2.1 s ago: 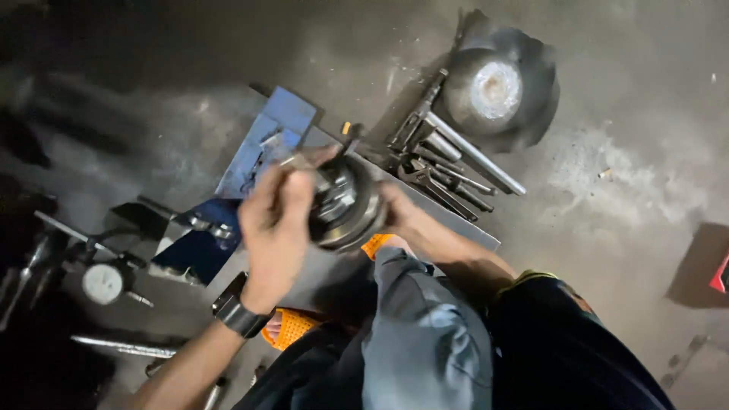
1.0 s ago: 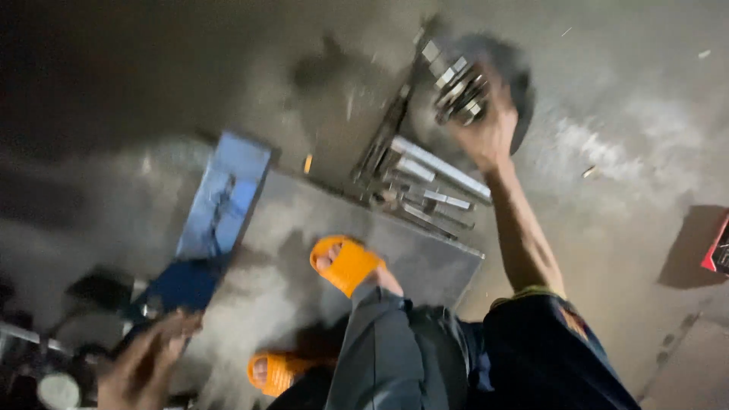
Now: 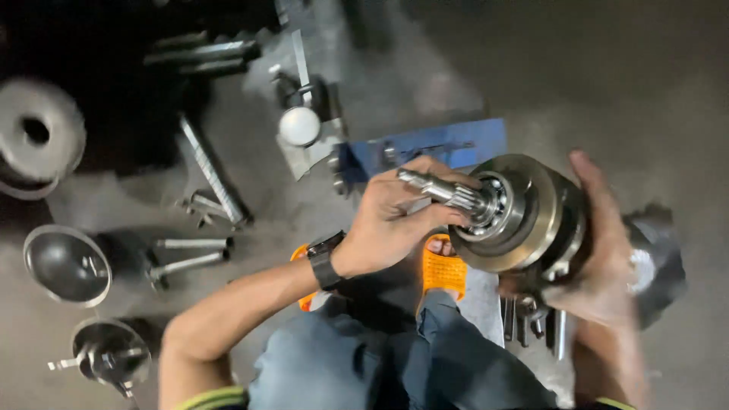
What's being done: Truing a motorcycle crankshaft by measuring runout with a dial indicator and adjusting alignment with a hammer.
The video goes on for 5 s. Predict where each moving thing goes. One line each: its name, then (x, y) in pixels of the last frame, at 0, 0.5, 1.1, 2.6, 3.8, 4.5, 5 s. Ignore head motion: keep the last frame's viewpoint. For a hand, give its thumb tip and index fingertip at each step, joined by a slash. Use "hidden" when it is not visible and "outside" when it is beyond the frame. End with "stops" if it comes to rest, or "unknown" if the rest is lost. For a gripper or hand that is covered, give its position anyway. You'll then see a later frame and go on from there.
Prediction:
steel motorcycle crankshaft with bearing: (518, 216) (357, 178) (358, 165) (382, 179) (383, 181) (383, 180) (389, 185)
left hand: (466, 216)/(467, 208) (300, 195)/(307, 196) (312, 180)/(314, 177) (334, 227)/(338, 220) stops
right hand: (516, 294)/(585, 162) (413, 186)/(410, 165) (405, 171)/(401, 154) (430, 171)/(425, 160) (433, 169)/(427, 161) (440, 166)/(428, 148) (442, 173)/(437, 167)

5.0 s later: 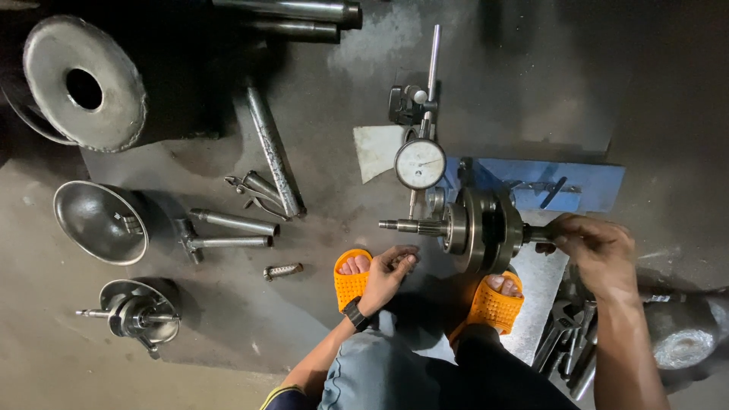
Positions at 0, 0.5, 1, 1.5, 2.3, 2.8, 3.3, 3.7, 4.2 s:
left hand: (414, 257)/(418, 250) (414, 258)/(419, 249) (414, 258)/(418, 249) (379, 171)/(354, 143) (393, 121)/(390, 65) (403, 114)/(389, 65) stops
right hand: (559, 238)/(555, 229) (553, 245)/(554, 226) (545, 258)/(553, 213) (561, 233)/(556, 228) (559, 221)/(566, 224) (539, 244)/(546, 224) (545, 237)/(546, 225) (554, 245)/(546, 218) (548, 234)/(547, 225)

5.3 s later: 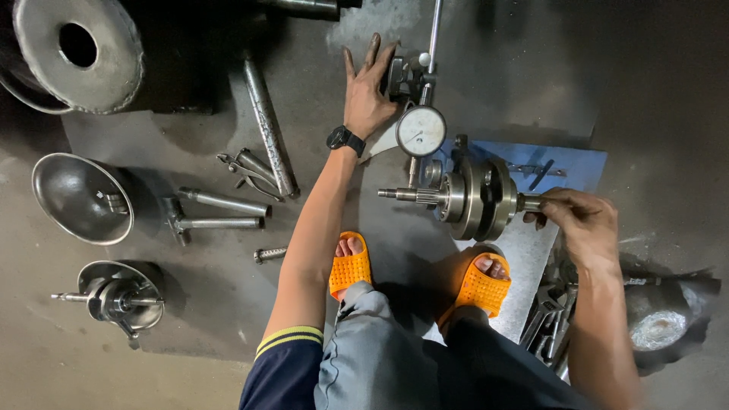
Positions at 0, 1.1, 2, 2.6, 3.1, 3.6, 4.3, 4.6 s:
steel motorcycle crankshaft with bearing: (482, 199) (482, 212) (338, 328) (17, 197) outside (20, 155) (34, 211) (126, 249)
large hammer with long steel handle: (264, 118) (264, 118) (264, 118) (273, 126) (200, 113) outside (63, 102) (298, 132)
left hand: (398, 100)/(395, 43) (414, 214)/(413, 218) (237, 393)/(290, 327) outside/(17, 216) outside outside/(18, 156) (16, 217)/(26, 205) (100, 256)/(114, 268)
right hand: (545, 207)/(542, 201) (516, 217)/(502, 170) (426, 314)/(397, 214) (221, 95)/(236, 49) (93, 105)/(111, 132) outside outside (231, 97)/(246, 99)

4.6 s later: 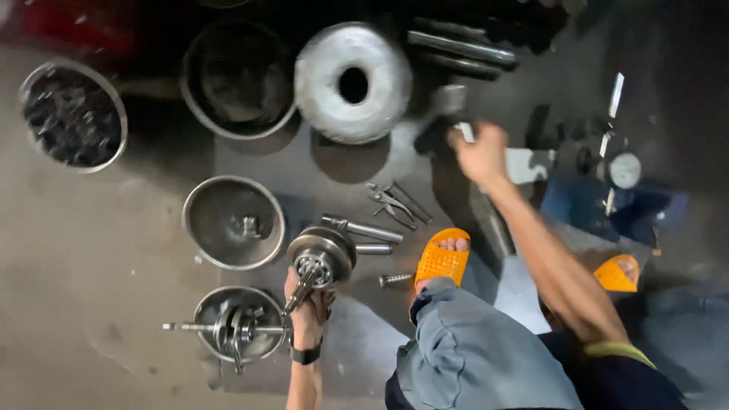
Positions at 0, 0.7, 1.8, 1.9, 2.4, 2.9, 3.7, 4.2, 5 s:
steel motorcycle crankshaft with bearing: (320, 260) (487, 235) outside outside (703, 245) (678, 231) (675, 225) (632, 228) (637, 228)
large hammer with long steel handle: (473, 159) (435, 146) stops
left hand: (296, 266)/(310, 278) (476, 263)/(473, 236) outside outside (685, 251)/(684, 243) (649, 236)/(640, 248) (633, 231)/(624, 221) (579, 262)/(575, 258) (577, 259)/(574, 257)
right hand: (452, 127)/(459, 130) (624, 250)/(612, 215) outside outside (716, 256)/(720, 241) (701, 240)/(704, 228) (709, 245)/(708, 215) (695, 233)/(693, 228) (704, 232)/(696, 226)

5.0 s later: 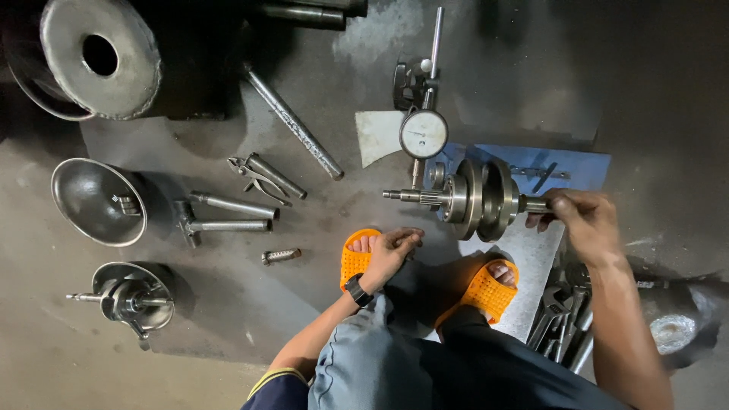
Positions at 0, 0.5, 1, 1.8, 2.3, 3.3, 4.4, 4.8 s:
right hand: (552, 205)/(547, 198) (550, 214)/(544, 193) (535, 222)/(544, 192) (549, 203)/(551, 196) (544, 213)/(548, 198) (551, 213)/(544, 184) (552, 204)/(551, 196) (542, 213)/(544, 199)

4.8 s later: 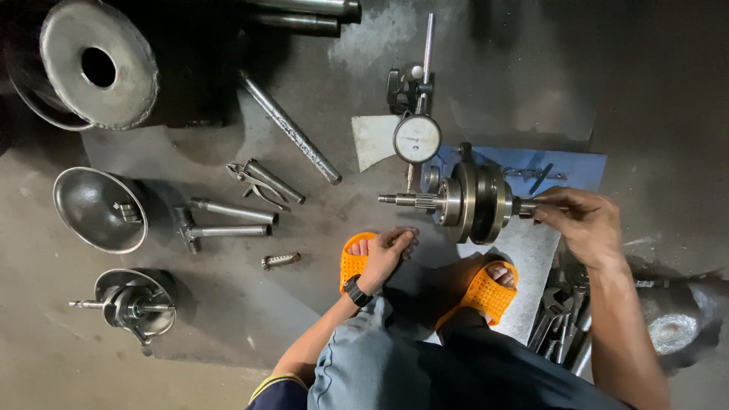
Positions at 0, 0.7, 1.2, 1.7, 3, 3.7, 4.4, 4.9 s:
steel motorcycle crankshaft with bearing: (477, 203) (481, 215) (563, 300) outside outside outside (497, 233) (477, 208)
left hand: (410, 233)/(416, 232) (423, 220)/(419, 234) (566, 278)/(587, 278) outside (675, 310)/(680, 282) outside (440, 242)/(445, 241) (426, 213)/(431, 210)
right hand: (537, 214)/(539, 201) (526, 226)/(539, 212) (581, 297)/(580, 277) (662, 377)/outside outside (669, 398)/outside (547, 252)/(551, 230) (523, 222)/(521, 204)

